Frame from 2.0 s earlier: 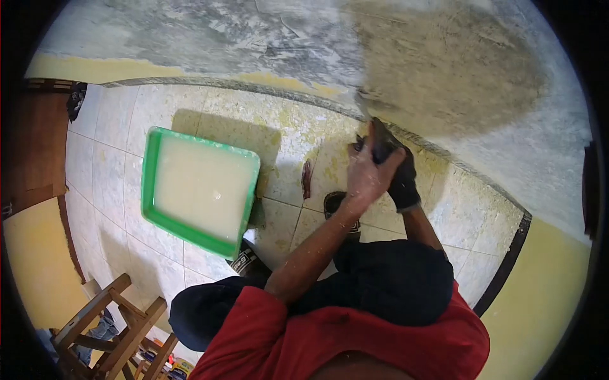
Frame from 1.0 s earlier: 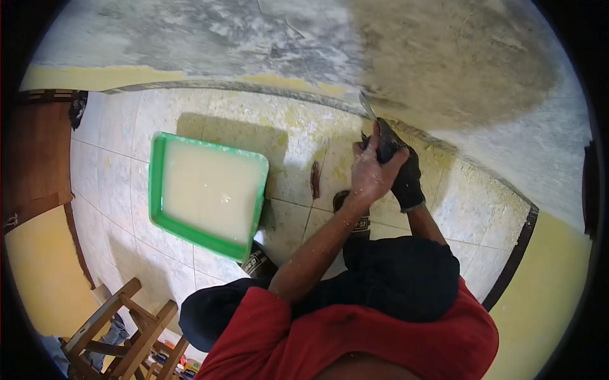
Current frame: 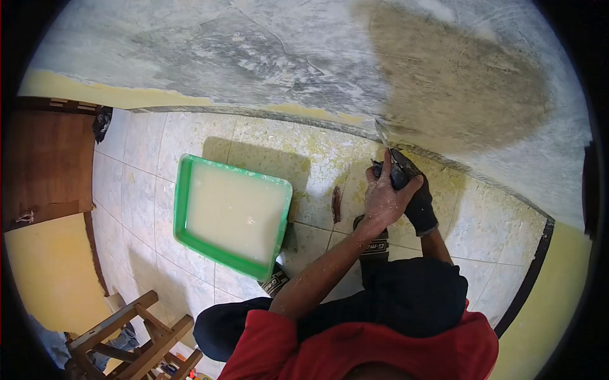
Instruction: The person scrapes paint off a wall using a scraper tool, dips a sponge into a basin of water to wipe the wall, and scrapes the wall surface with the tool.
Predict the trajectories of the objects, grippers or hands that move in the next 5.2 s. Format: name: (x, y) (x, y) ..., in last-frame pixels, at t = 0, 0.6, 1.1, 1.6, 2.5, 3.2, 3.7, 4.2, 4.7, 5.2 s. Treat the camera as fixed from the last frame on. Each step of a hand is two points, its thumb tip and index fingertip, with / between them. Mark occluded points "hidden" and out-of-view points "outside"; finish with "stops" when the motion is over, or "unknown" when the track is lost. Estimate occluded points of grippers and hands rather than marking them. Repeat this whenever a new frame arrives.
metal scraper with orange handle: (387, 144) (388, 142) (386, 141) (376, 141) (367, 139) (363, 137) (371, 137) (356, 137) (352, 138) (352, 132)
gray and orange sponge rag: (376, 168) hidden hidden hidden hidden hidden hidden hidden hidden (357, 172)
left hand: (420, 182)/(380, 154) (422, 188)/(381, 146) (412, 181)/(377, 148) (400, 181)/(367, 145) (390, 175)/(359, 139) (390, 166)/(361, 137) (397, 174)/(360, 142) (380, 164)/(350, 140) (380, 164)/(351, 137) (370, 152)/(358, 139)
right hand: (405, 172)/(393, 159) (398, 173)/(390, 159) (393, 173)/(388, 165) (379, 174)/(377, 168) (369, 169)/(362, 163) (373, 171)/(375, 153) (388, 167)/(381, 153) (374, 167)/(378, 148) (363, 168)/(363, 148) (373, 155)/(370, 141)

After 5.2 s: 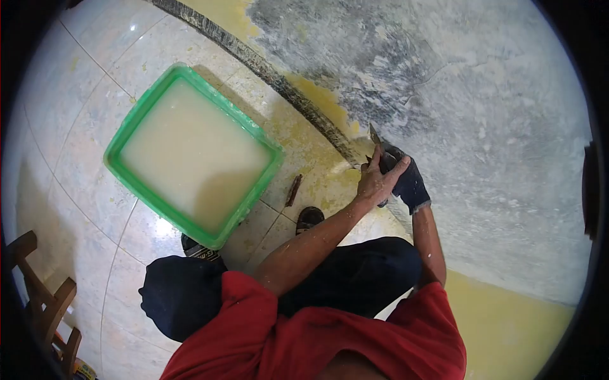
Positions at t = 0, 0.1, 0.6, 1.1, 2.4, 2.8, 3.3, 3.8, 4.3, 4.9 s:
metal scraper with orange handle: (379, 142) (377, 142) (363, 141) (362, 141) (363, 136) (365, 143) stops
gray and orange sponge rag: (371, 169) (382, 194) hidden hidden hidden hidden hidden hidden hidden hidden
left hand: (405, 161)/(373, 148) (404, 153)/(376, 141) (378, 148)/(377, 148) (376, 156)/(370, 146) (373, 150)/(371, 149) (373, 155)/(370, 150) (378, 161)/(375, 157) (374, 156)/(368, 155) (373, 153)/(368, 153) (375, 164)/(375, 161)
right hand: (385, 163)/(381, 153) (384, 160)/(381, 154) (363, 165)/(367, 152) (360, 177)/(367, 154) (364, 156)/(367, 149) (368, 167)/(371, 158) (358, 161)/(364, 155) (359, 165)/(364, 158) (356, 165)/(364, 154) (360, 162)/(364, 155)

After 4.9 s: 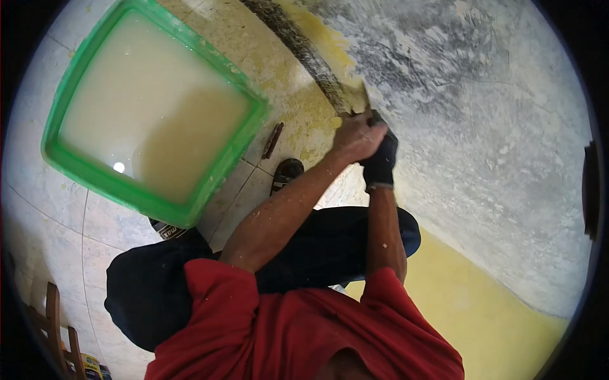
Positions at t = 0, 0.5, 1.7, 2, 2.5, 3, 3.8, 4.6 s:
metal scraper with orange handle: (366, 104) (368, 109) (369, 104) (370, 106) (367, 111) (380, 118) (378, 115) (365, 109)
left hand: (379, 132)/(377, 126) (388, 141)/(375, 114) (380, 121)/(370, 116) (381, 125)/(375, 117) (384, 129)/(376, 124) (393, 135)/(379, 120) (396, 136)/(380, 121) (383, 121)/(374, 120)
right hand: (363, 127)/(367, 118) (365, 133)/(371, 123) (360, 128)/(367, 121) (361, 129)/(366, 124) (366, 133)/(369, 128) (372, 143)/(377, 135) (373, 138)/(376, 130) (358, 134)/(366, 127)

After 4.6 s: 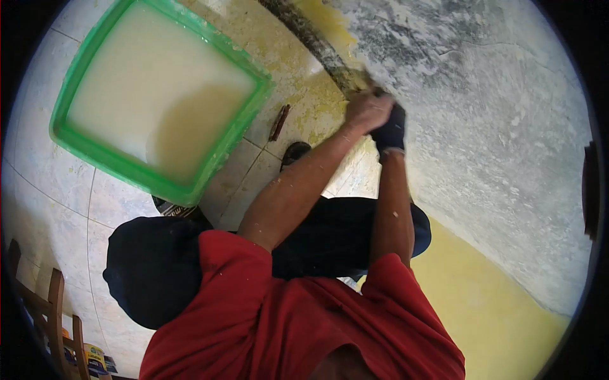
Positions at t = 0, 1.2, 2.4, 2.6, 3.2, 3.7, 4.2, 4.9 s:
metal scraper with orange handle: (370, 86) (368, 88) (374, 92) (371, 88) (355, 78) (375, 92) (361, 81) (369, 88)
left hand: (389, 96)/(380, 98) (386, 106)/(367, 95) (393, 109)/(373, 96) (391, 107)/(374, 94) (374, 91)/(362, 87) (393, 112)/(376, 97) (382, 98)/(362, 86) (386, 107)/(370, 97)
right hand: (365, 112)/(373, 105) (367, 111)/(369, 111) (371, 115)/(374, 115) (369, 116)/(373, 114) (357, 105)/(362, 98) (368, 114)/(372, 105) (361, 104)/(364, 97) (360, 107)/(364, 98)

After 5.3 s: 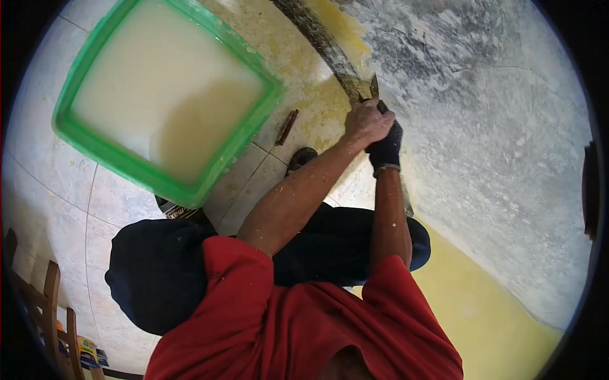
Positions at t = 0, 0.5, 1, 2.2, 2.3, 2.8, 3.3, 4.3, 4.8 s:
metal scraper with orange handle: (374, 93) (383, 99) (395, 84) (493, 110) (490, 111) (532, 113) (415, 73) (294, 84) (370, 59)
gray and orange sponge rag: hidden hidden (377, 129) (405, 137) (395, 119) (437, 49) hidden hidden outside
left hand: (392, 114)/(372, 96) (400, 120)/(381, 103) (364, 84)/(360, 85) (433, 120)/(417, 113) (417, 101)/(400, 96) outside/(452, 31) unknown
right hand: (364, 118)/(370, 112) (378, 126)/(383, 117) (403, 102)/(404, 92) (486, 142)/(496, 113) (484, 142)/(492, 115) (534, 143)/(500, 140) (407, 107)/(408, 104) (294, 93)/(294, 72) (376, 68)/(358, 78)

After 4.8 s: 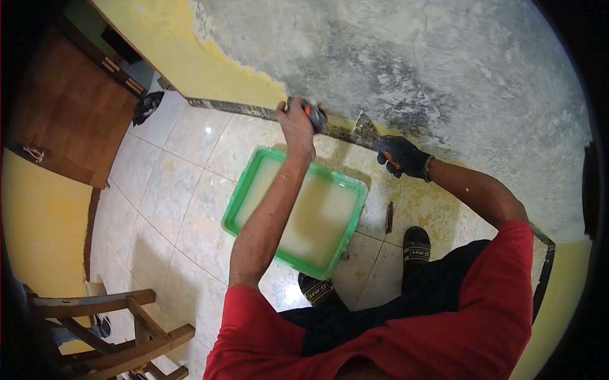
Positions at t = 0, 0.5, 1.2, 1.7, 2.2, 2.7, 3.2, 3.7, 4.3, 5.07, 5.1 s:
metal scraper with orange handle: (375, 140) (397, 147) (411, 149) (408, 144) (398, 170) (403, 156) (392, 165) (410, 157) (433, 201) (439, 230) (438, 231)
gray and orange sponge rag: (310, 114) (367, 121) (347, 127) (334, 138) (355, 126) (388, 138) (337, 134) (332, 140) (301, 83) (341, 122) (347, 125)
left hand: (297, 99)/(304, 99) (372, 121)/(361, 110) (346, 107)/(340, 110) (328, 120)/(322, 124) (343, 109)/(350, 114) (395, 140)/(390, 131) (335, 118)/(325, 120) (324, 126)/(328, 135) (286, 81)/(292, 81) (350, 124)/(338, 123) (353, 122)/(343, 123)
right hand: (380, 142)/(380, 154) (401, 148)/(405, 164) (420, 156)/(425, 173) (421, 151)/(425, 169) (410, 175)/(410, 185) (405, 170)/(402, 162) (403, 178)/(401, 167) (421, 175)/(417, 163) (445, 210)/(438, 203) (449, 234)/(443, 232) (449, 235)/(443, 234)

